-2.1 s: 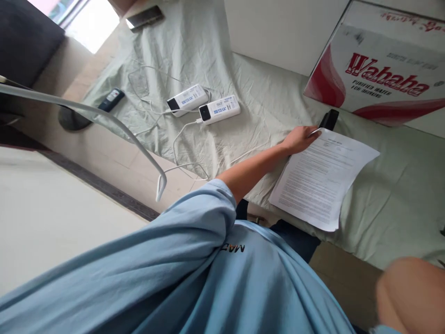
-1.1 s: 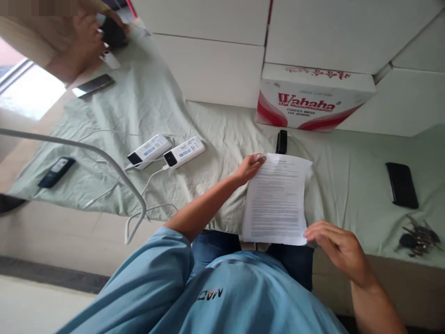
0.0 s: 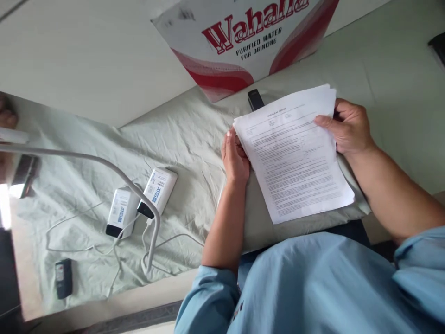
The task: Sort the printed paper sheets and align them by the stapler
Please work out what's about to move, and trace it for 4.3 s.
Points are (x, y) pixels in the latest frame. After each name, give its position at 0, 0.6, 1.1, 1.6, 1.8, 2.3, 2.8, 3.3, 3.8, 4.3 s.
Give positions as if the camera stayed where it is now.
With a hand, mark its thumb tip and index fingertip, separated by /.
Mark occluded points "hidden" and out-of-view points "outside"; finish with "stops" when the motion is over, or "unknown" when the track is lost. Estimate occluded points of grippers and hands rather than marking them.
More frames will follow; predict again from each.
left hand: (230, 126)/(245, 130) (245, 125)/(246, 124) (245, 129)/(246, 124) (245, 133)/(245, 130) (245, 131)/(246, 130) stops
right hand: (313, 117)/(320, 112) (330, 105)/(340, 103) (335, 105)/(341, 105) (333, 107)/(341, 103) (334, 107)/(339, 103) (332, 108)/(337, 103) (332, 107)/(336, 104) (336, 105)/(340, 103) (333, 108)/(337, 105) (331, 108)/(335, 107)

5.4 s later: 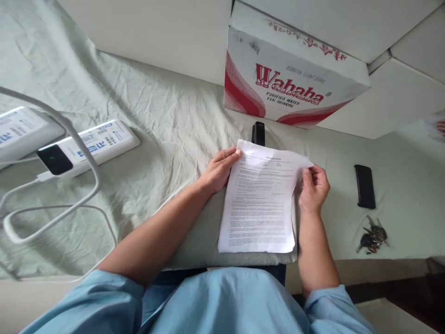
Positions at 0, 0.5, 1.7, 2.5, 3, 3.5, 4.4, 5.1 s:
stack of printed paper sheets: (260, 199) (260, 200) (262, 203) (269, 214) (276, 208) (281, 207) (279, 224) (270, 199)
left hand: (245, 150)/(249, 156) (247, 150)/(250, 159) (247, 154)/(249, 165) (243, 159)/(239, 168) (245, 155)/(245, 164) (244, 155)/(245, 165) (243, 156)/(262, 148) (253, 169)/(234, 177)
right hand: (305, 169)/(306, 169) (305, 169)/(304, 174) (310, 170)/(308, 161) (297, 174)/(306, 187) (301, 168)/(308, 181) (298, 166)/(305, 176) (300, 180)/(309, 194) (305, 166)/(304, 166)

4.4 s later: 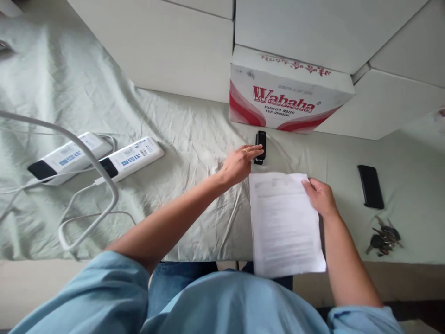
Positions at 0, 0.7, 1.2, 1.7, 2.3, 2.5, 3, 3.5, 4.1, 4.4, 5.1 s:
stack of printed paper sheets: (285, 224) (274, 199) (272, 195) (273, 198) (273, 196) (273, 196) (272, 191) (270, 193) stops
left hand: (247, 161)/(264, 154) (256, 172)/(240, 180) (245, 163)/(240, 172) (250, 166)/(243, 179) (254, 170)/(241, 182) (254, 170)/(242, 182) (249, 165)/(241, 180) stops
right hand: (302, 181)/(312, 194) (305, 168)/(306, 168) (307, 168)/(312, 171) (305, 170)/(308, 173) (308, 169)/(310, 174) (308, 169)/(311, 174) (307, 166)/(311, 169) (308, 168)/(312, 173) (303, 168)/(309, 173) (302, 168)/(307, 173) (303, 170)/(306, 161)

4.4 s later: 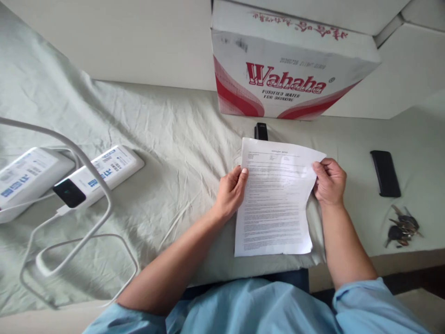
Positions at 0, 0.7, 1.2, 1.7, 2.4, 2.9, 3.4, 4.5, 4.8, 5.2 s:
stack of printed paper sheets: (275, 198) (275, 197) (282, 217) (285, 219) (286, 210) (285, 218) (283, 209) (282, 201) stops
left hand: (250, 168)/(245, 184) (248, 169)/(243, 185) (244, 164)/(243, 175) (244, 166)/(245, 174) (245, 162)/(264, 151) (243, 152)/(247, 142) (259, 164)/(244, 168) (251, 152)/(246, 160) stops
right hand: (313, 163)/(317, 167) (313, 164)/(315, 154) (303, 170)/(300, 175) (303, 166)/(304, 173) (307, 159)/(309, 168) (306, 167)/(304, 171) (315, 161)/(314, 166) stops

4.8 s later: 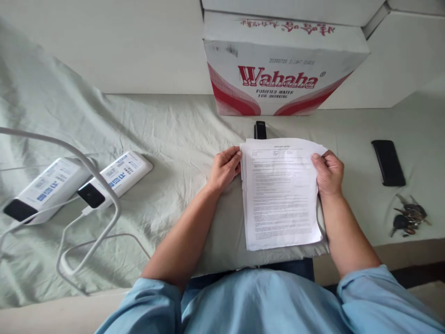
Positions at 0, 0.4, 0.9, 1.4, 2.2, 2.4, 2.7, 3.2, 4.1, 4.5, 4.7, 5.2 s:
stack of printed paper sheets: (282, 194) (281, 196) (281, 195) (281, 194) (281, 195) (281, 195) (281, 195) (281, 196) (279, 197) (278, 202) (279, 206) (285, 204)
left hand: (249, 149)/(246, 158) (251, 150)/(244, 160) (250, 150)/(244, 161) (250, 150)/(241, 164) (249, 150)/(239, 165) (249, 149)/(239, 166) (249, 149)/(240, 165) (249, 149)/(239, 165) (249, 149)/(236, 165) (246, 155)/(236, 167) (246, 158)/(238, 169) (248, 158)/(243, 165)
right hand: (312, 156)/(314, 162) (311, 155)/(313, 162) (311, 155)/(313, 161) (311, 155)/(313, 162) (314, 154)/(315, 157) (313, 154)/(314, 157) (313, 154)/(314, 157) (311, 154)/(313, 159) (306, 154)/(312, 146) (305, 157)/(307, 166) (302, 161)/(305, 169) (307, 160)/(308, 166)

